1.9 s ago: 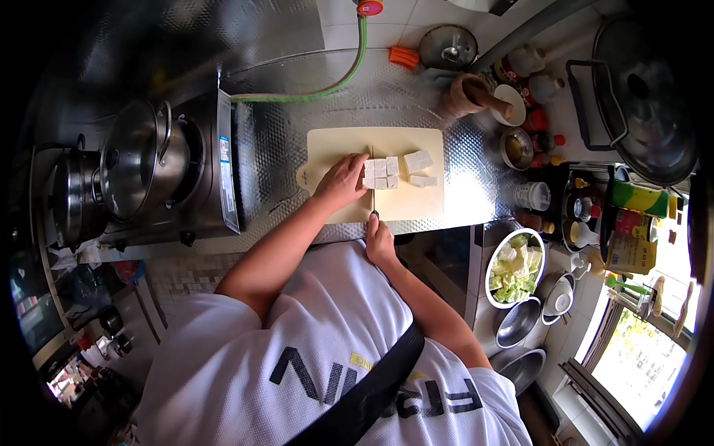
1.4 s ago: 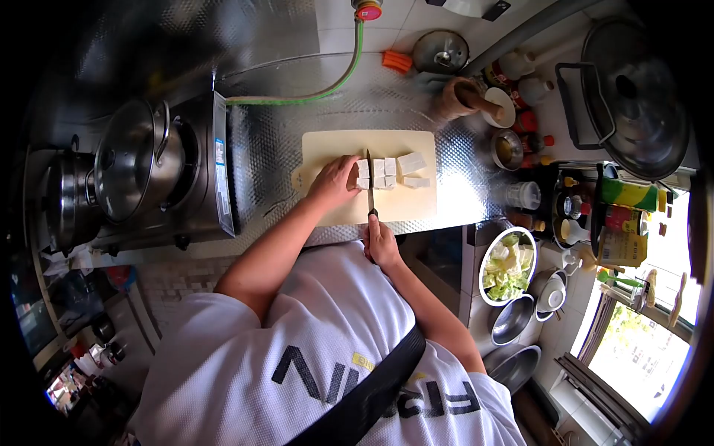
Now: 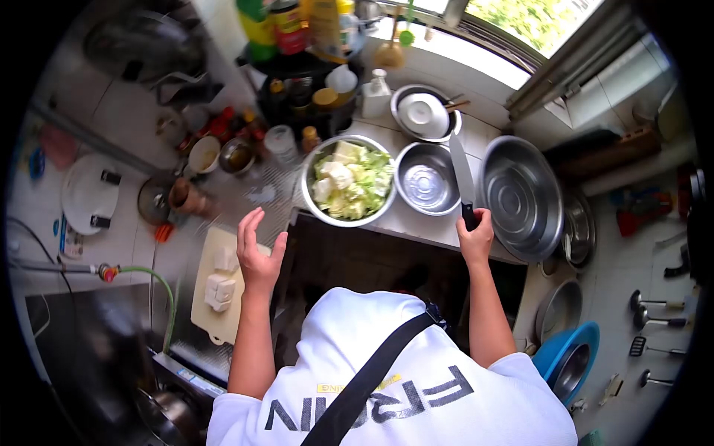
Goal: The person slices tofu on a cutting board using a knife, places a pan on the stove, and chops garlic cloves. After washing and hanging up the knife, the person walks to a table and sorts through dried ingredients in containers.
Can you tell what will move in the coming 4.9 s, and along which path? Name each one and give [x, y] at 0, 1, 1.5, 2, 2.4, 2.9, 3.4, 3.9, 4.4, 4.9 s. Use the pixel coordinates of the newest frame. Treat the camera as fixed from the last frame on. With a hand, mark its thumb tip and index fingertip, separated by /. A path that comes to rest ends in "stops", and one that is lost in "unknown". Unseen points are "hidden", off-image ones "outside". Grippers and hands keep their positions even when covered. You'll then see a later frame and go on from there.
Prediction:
black-handled kitchen knife: [463, 181] [523, 206] [532, 209] [532, 221] [532, 215] [543, 217] [534, 208] [548, 209] [554, 220] [513, 137]
left hand: [282, 233]/[261, 213] [515, 211]/[525, 197] [510, 202]/[524, 190] [502, 193]/[503, 188] [533, 218]/[533, 200] [510, 184]/[495, 175] [531, 212]/[534, 201] [500, 195]/[507, 181] [524, 194]/[526, 185] [436, 171]/[424, 172]
right hand: [461, 217]/[475, 214] [523, 229]/[532, 224] [535, 229]/[541, 225] [537, 223]/[528, 229] [539, 220]/[532, 224] [551, 228]/[542, 234] [535, 222]/[541, 215] [554, 230]/[558, 225] [562, 241]/[566, 233] [534, 183]/[541, 163]

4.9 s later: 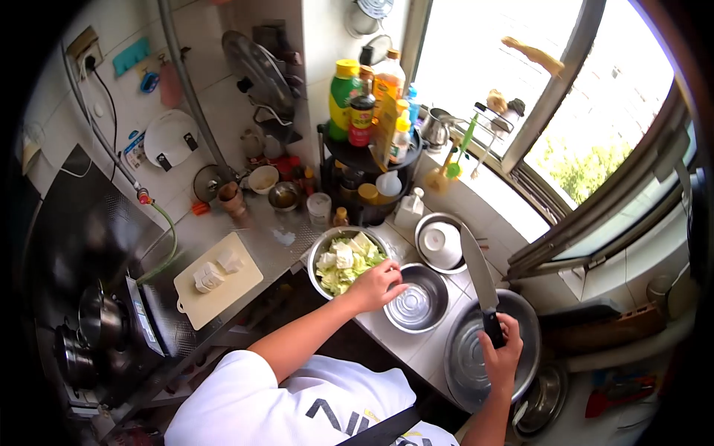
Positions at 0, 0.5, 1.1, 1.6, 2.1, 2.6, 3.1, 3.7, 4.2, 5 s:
black-handled kitchen knife: [482, 285] [274, 30] [269, 35] hidden hidden hidden hidden hidden hidden hidden
steel pot with glass lid: [103, 319] [103, 319] [103, 319] [103, 319] [103, 319] [103, 319] [103, 319] [87, 335] hidden hidden
left hand: [405, 288]/[397, 284] [226, 250]/[230, 256] [203, 251]/[208, 256] [209, 247]/[204, 246] [202, 304]/[196, 299] [176, 403]/[169, 402] [126, 401]/[125, 396] [130, 425]/[128, 422] outside unknown
right hand: [483, 332]/[498, 317] [303, 47]/[297, 32] [273, 50]/[276, 37] [214, 122]/[219, 113] [202, 299]/[204, 290] [176, 343]/[183, 333] [98, 274]/[104, 266] [91, 302]/[94, 310] unknown

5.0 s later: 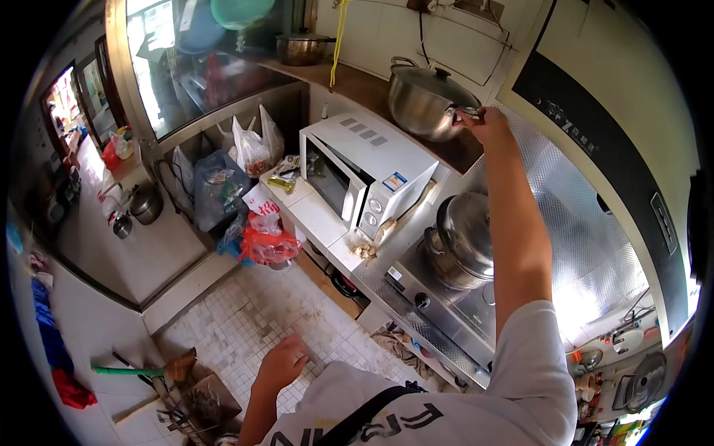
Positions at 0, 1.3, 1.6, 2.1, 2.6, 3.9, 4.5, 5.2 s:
black wok with wooden handle: hidden hidden hidden hidden hidden [558, 314] [534, 307] [529, 311]
left hand: [304, 359]/[303, 354] outside outside unknown

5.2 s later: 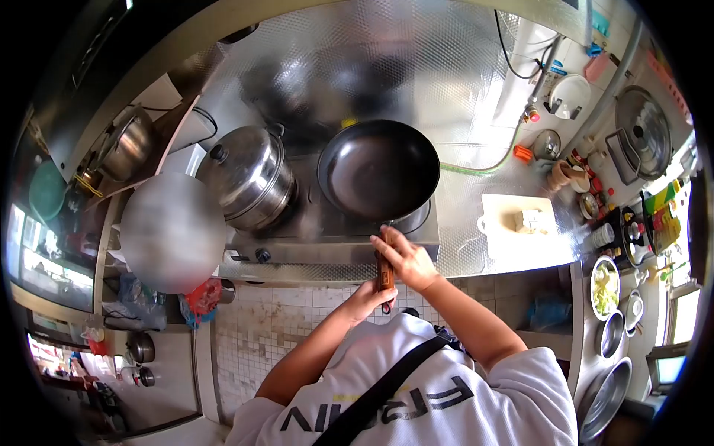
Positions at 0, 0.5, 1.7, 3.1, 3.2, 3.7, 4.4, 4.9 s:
small white bowl: [579, 180] [579, 180] [579, 180] [581, 178] [581, 178] [600, 189] [610, 248] [615, 248]
handful of garlic cloves: hidden hidden hidden [575, 182] [575, 182] [593, 193] [592, 255] [599, 257]
left hand: [393, 289]/[392, 296] [372, 284]/[376, 291] [527, 324]/[524, 324] [573, 184]/[575, 193] [574, 184]/[575, 193] [590, 198]/[590, 201] [593, 256]/[588, 257] [600, 256]/[592, 257]
right hand: [389, 257]/[376, 237] outside [631, 379]/[631, 383] [605, 296]/[601, 299] [605, 294]/[601, 297] [614, 267]/[611, 270] [592, 248]/[587, 252] [598, 245]/[594, 248]

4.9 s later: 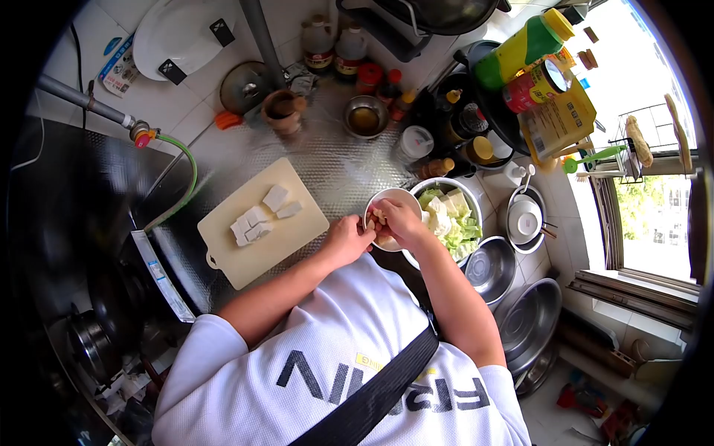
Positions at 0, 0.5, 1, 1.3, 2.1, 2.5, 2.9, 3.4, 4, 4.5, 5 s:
small white bowl: [394, 220] [394, 215] [389, 217] [386, 216] [331, 83] [331, 90] stops
handful of garlic cloves: [379, 226] [375, 224] [376, 226] [380, 216] [418, 242] [429, 247] [409, 239] [377, 249] [378, 250] [374, 264] [342, 298]
single garlic clove: hidden hidden hidden hidden hidden hidden hidden hidden hidden [327, 262] [290, 316]
left hand: [375, 230]/[364, 235] [372, 228]/[362, 231] [368, 229]/[358, 232] [362, 228]/[358, 228] [330, 100]/[337, 108] [329, 101]/[334, 111] [370, 174]/[368, 171] [370, 249]/[372, 240] [369, 244]/[367, 239] [322, 259]/[320, 257] [283, 315]/[283, 312]
right hand: [376, 202]/[367, 212] [377, 207]/[378, 209] [366, 215]/[363, 216] [382, 199]/[380, 199] [438, 227]/[410, 224] [466, 232]/[423, 223] [448, 222]/[404, 216] [406, 219]/[362, 224] [401, 223]/[364, 230] [378, 243]/[372, 262] [342, 276]/[314, 294]

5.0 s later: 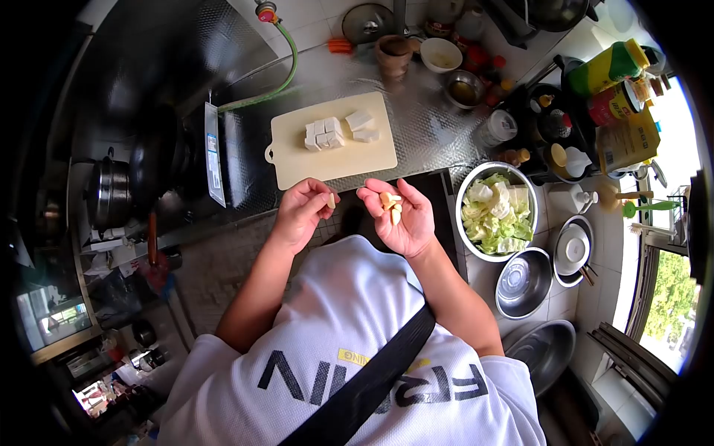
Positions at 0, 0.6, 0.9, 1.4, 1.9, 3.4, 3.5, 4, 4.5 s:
handful of garlic cloves: [392, 205] [313, 169] [292, 158] [293, 161] [293, 161] hidden hidden hidden hidden
single garlic clove: [331, 201] [252, 193] [236, 200] [265, 190] [356, 235] [507, 388] [510, 383] [512, 386] [510, 392]
left hand: [325, 195]/[326, 194] [250, 188]/[249, 189] [235, 196]/[234, 195] [264, 187]/[263, 184] [354, 238]/[354, 228] [507, 387]/[509, 385] [511, 381]/[514, 379] [511, 383]/[516, 383] [507, 390]/[512, 389]
right hand: [402, 181]/[369, 179] [303, 172]/[305, 170] [286, 165]/[284, 159] [287, 188]/[291, 176] [361, 246]/[365, 230] outside outside unknown

